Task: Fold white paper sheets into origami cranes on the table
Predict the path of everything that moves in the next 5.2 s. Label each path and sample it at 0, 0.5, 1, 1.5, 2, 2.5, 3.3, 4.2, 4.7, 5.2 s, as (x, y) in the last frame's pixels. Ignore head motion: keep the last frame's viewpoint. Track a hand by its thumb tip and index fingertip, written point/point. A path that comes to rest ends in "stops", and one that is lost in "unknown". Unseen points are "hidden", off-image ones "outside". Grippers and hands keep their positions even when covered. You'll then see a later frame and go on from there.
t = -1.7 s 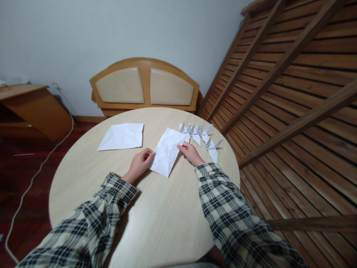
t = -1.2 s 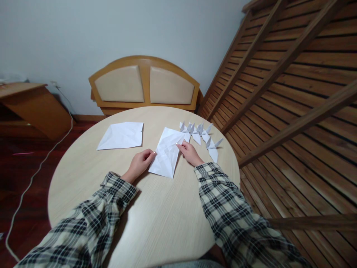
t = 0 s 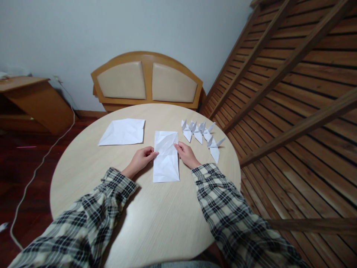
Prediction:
creased white folded paper: (166, 155) (163, 150) (164, 151) (163, 150) (160, 146) (158, 145) (156, 144) (158, 145) (157, 141) (155, 138)
left hand: (159, 153)/(155, 157) (156, 149)/(153, 153) (159, 154)/(158, 153) (159, 153)/(157, 152) (153, 148)/(151, 151) (151, 146)/(149, 148) (150, 146)/(148, 146) (156, 151)/(155, 149) (155, 150)/(154, 152) (154, 147)/(154, 150)
right hand: (174, 145)/(179, 152) (172, 147)/(175, 153) (172, 147)/(174, 153) (172, 146)/(172, 152) (174, 146)/(171, 143) (174, 154)/(167, 141) (172, 160)/(162, 153) (170, 160)/(162, 156) (169, 157)/(163, 156) (171, 149)/(173, 155)

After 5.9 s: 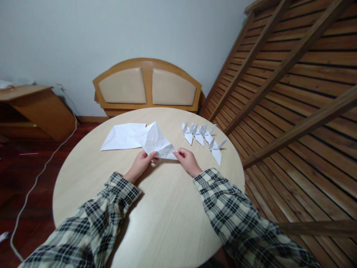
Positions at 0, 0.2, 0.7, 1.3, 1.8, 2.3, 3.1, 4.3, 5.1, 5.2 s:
creased white folded paper: (156, 143) (156, 144) (157, 146) (163, 152) (164, 151) (166, 148) (159, 141) (158, 139) (162, 147) (155, 142)
left hand: (158, 152)/(158, 156) (158, 153)/(156, 159) (158, 153)/(156, 159) (163, 160)/(162, 160) (164, 159)/(160, 164) (162, 156)/(160, 161) (155, 149)/(154, 157) (145, 147)/(143, 142) (152, 153)/(158, 146) (151, 150)/(155, 151)

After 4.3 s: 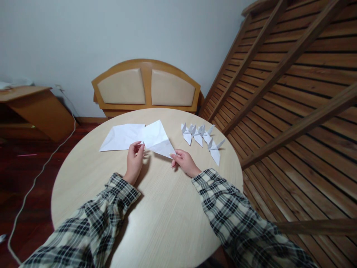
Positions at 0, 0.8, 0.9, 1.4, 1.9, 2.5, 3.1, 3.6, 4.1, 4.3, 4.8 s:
creased white folded paper: (157, 139) (161, 147) (154, 142) (154, 147) (157, 149) (157, 146) (160, 148) (159, 149) (160, 150) (163, 153) (165, 157)
left hand: (144, 147)/(142, 143) (151, 154)/(157, 146) (150, 150)/(154, 151) (151, 149)/(152, 147) (152, 149)/(154, 148) (151, 147)/(155, 149) (158, 150)/(161, 155) (162, 158)/(161, 160) (162, 158)/(162, 159) (163, 159)/(164, 160) (164, 160)/(163, 163)
right hand: (169, 155)/(171, 159) (173, 151)/(169, 160) (174, 151)/(169, 157) (174, 155)/(178, 138) (171, 159)/(166, 155) (170, 158)/(167, 157) (171, 153)/(170, 157) (171, 154)/(174, 158) (170, 155)/(174, 154) (170, 155)/(171, 150) (169, 156)/(173, 160)

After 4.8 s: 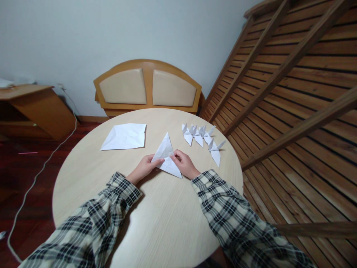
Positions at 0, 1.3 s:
left hand: (165, 160)/(164, 163) (157, 151)/(156, 155)
right hand: (170, 156)/(174, 160) (177, 150)/(175, 158)

